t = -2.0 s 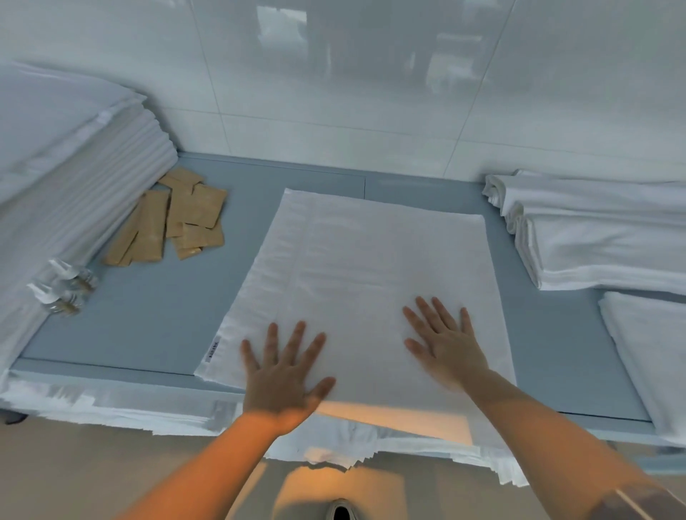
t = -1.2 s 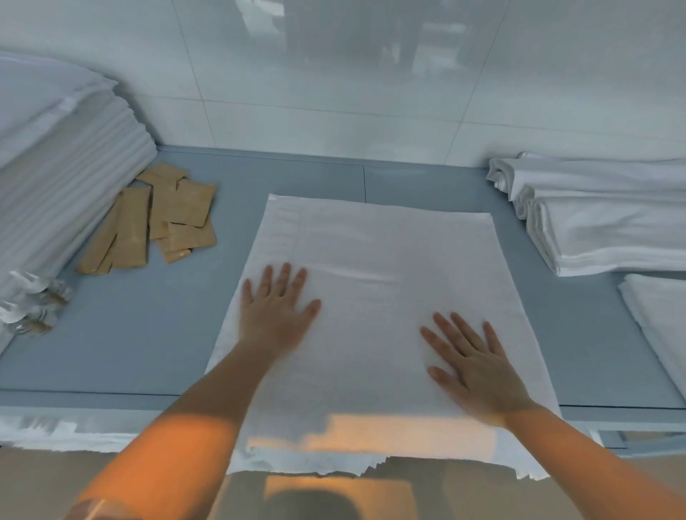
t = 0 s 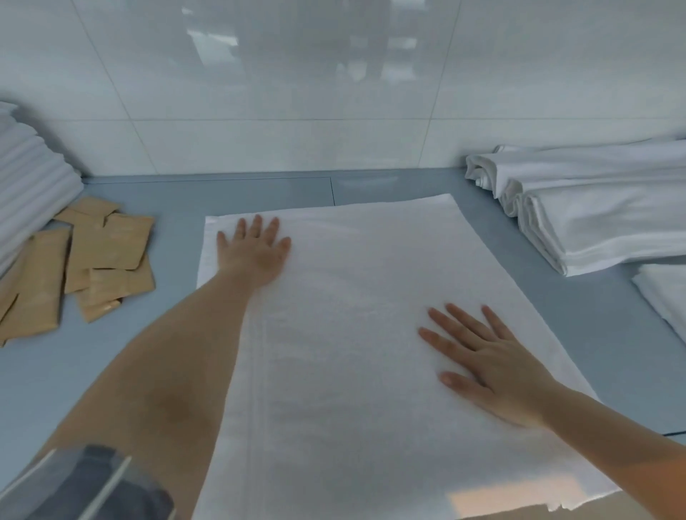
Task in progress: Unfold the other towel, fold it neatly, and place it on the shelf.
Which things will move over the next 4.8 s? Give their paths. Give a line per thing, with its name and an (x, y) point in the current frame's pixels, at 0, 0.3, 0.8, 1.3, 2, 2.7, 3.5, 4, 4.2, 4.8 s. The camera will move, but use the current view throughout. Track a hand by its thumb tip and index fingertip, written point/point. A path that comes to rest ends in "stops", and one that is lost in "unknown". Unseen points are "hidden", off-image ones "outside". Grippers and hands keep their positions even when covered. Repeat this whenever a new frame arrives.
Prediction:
white towel: (359, 332) (363, 330) (373, 331) (373, 324) (398, 391) outside (375, 392) (379, 377) (376, 376) (357, 378)
left hand: (285, 238)/(272, 217) (309, 279)/(299, 250) (322, 446)/(294, 384) (320, 511)/(292, 419) outside outside (230, 315)/(217, 324) (257, 306)/(255, 300) (362, 361)/(353, 330) (423, 318)/(414, 289)
right hand: (442, 369)/(424, 324) (442, 369)/(424, 323) (455, 380)/(440, 334) (494, 471)/(477, 406) (671, 516)/(658, 499) outside (483, 308)/(490, 308) (471, 298)/(477, 285) (409, 338)/(406, 322) (492, 295)/(485, 270)

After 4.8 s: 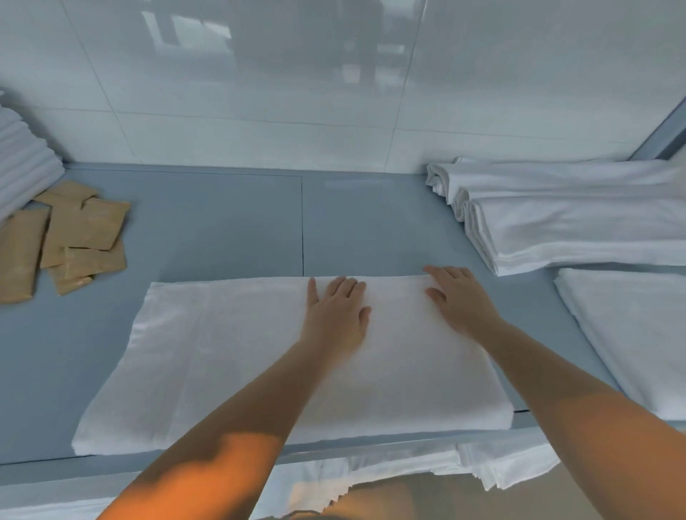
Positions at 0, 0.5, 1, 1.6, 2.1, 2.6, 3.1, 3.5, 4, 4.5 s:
white towel: (305, 354) (307, 353) (305, 351) (315, 350) (315, 349) (311, 358) (324, 346) (321, 355) (320, 319) (321, 319)
left hand: (364, 303)/(360, 279) (406, 290)/(398, 283) (400, 271)/(380, 273) (336, 279)/(328, 281) (289, 275)/(273, 276) (230, 291)/(214, 300) (233, 307)/(241, 297) (233, 354)/(211, 313) (239, 319)/(217, 282) (280, 332)/(280, 301)
right hand: (427, 287)/(426, 266) (429, 296)/(433, 289) (433, 274)/(437, 272) (347, 287)/(342, 272) (343, 270)/(350, 272) (244, 288)/(250, 285) (255, 310)/(252, 296) (251, 317)/(252, 287) (247, 305)/(245, 280) (376, 291)/(378, 267)

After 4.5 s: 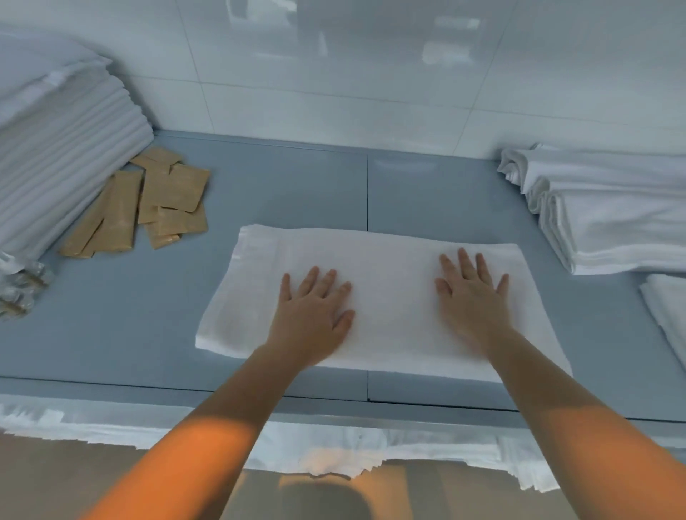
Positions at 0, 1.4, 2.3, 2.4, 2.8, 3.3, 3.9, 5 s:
white towel: (384, 298) (411, 314) (388, 306) (387, 303) (392, 302) (397, 303) (395, 301) (392, 278)
left hand: (347, 305)/(347, 276) (368, 280)/(338, 245) (343, 228)/(341, 224) (351, 230)/(346, 209) (367, 234)/(346, 205) (380, 240)/(362, 208) (379, 249)/(368, 224) (371, 264)/(366, 239)
right hand: (441, 277)/(445, 253) (415, 309)/(423, 276) (381, 230)/(386, 210) (381, 225)/(379, 201) (409, 216)/(420, 198) (412, 226)/(413, 204) (378, 253)/(374, 225) (395, 260)/(400, 235)

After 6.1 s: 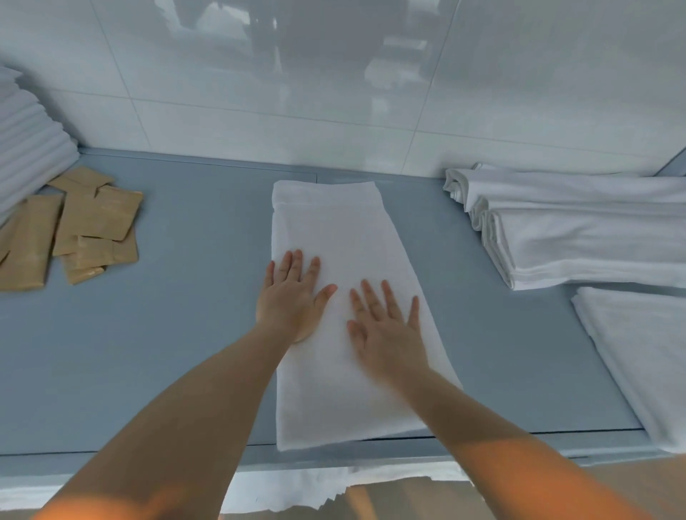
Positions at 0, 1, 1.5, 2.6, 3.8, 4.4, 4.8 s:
white towel: (345, 289) (348, 273) (351, 281) (347, 408) (332, 369) (327, 360) (328, 355)
left hand: (330, 283)/(312, 255) (331, 346)/(324, 332) (350, 426)/(332, 343) (228, 494)/(224, 502) (250, 299)/(247, 302) (247, 288)/(245, 296) (250, 279)/(242, 293)
right hand: (353, 316)/(358, 283) (366, 347)/(368, 315) (373, 386)/(376, 336) (476, 489)/(487, 492) (401, 305)/(407, 320) (388, 290)/(393, 297) (389, 284)/(395, 291)

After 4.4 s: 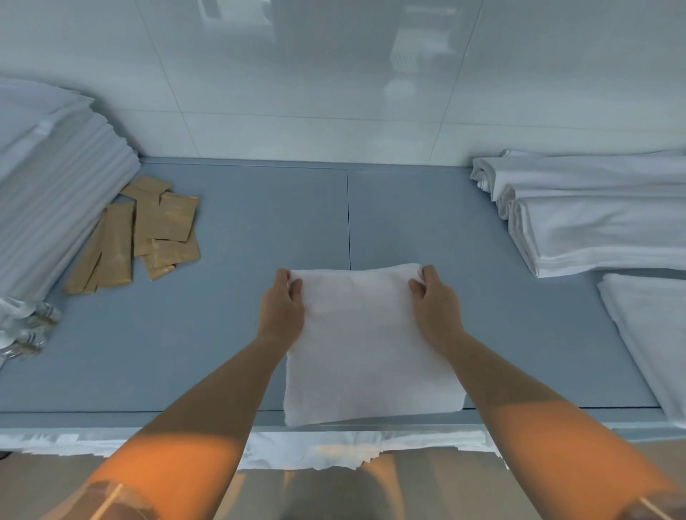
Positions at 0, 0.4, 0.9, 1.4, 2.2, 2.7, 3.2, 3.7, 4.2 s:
white towel: (364, 341) (365, 337) (367, 332) (370, 318) (372, 306) (378, 315) (381, 323) (375, 340) (371, 314)
left hand: (294, 281)/(293, 288) (296, 273)/(290, 284) (356, 319)/(353, 279) (365, 324)/(330, 295) (352, 375)/(356, 325) (357, 370)/(362, 319) (389, 357)/(370, 317) (366, 331)/(376, 297) (370, 333)/(361, 301)
right hand: (417, 281)/(422, 286) (418, 274)/(423, 281) (367, 305)/(369, 273) (381, 301)/(379, 272) (431, 375)/(422, 328) (421, 386)/(405, 336) (423, 327)/(433, 294) (389, 326)/(382, 292) (386, 317)/(398, 294)

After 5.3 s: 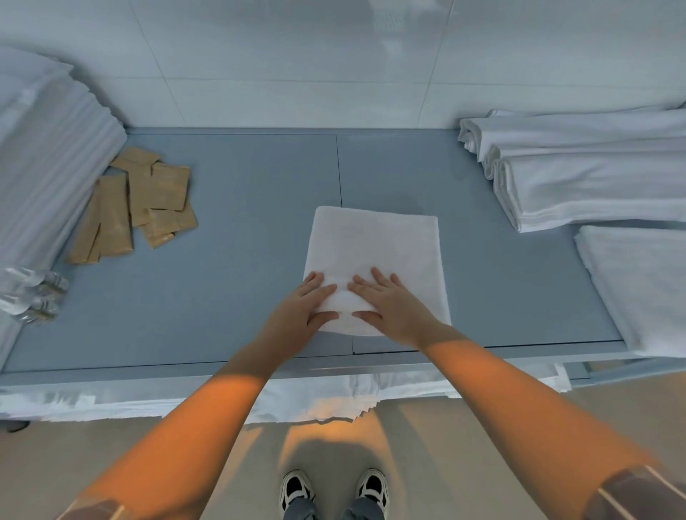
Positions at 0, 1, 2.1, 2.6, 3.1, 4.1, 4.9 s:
white towel: (377, 270) (376, 270) (373, 274) (375, 277) (374, 288) (368, 329) (370, 356)
left hand: (332, 310)/(331, 282) (302, 307)/(326, 273) (342, 283)/(336, 251) (350, 263)/(354, 256) (366, 285)/(359, 248) (342, 320)/(337, 299) (311, 342)/(325, 321)
right hand: (354, 310)/(349, 278) (386, 310)/(348, 280) (348, 292)/(348, 265) (364, 273)/(385, 248) (371, 267)/(374, 239) (406, 321)/(414, 295) (416, 353)/(420, 327)

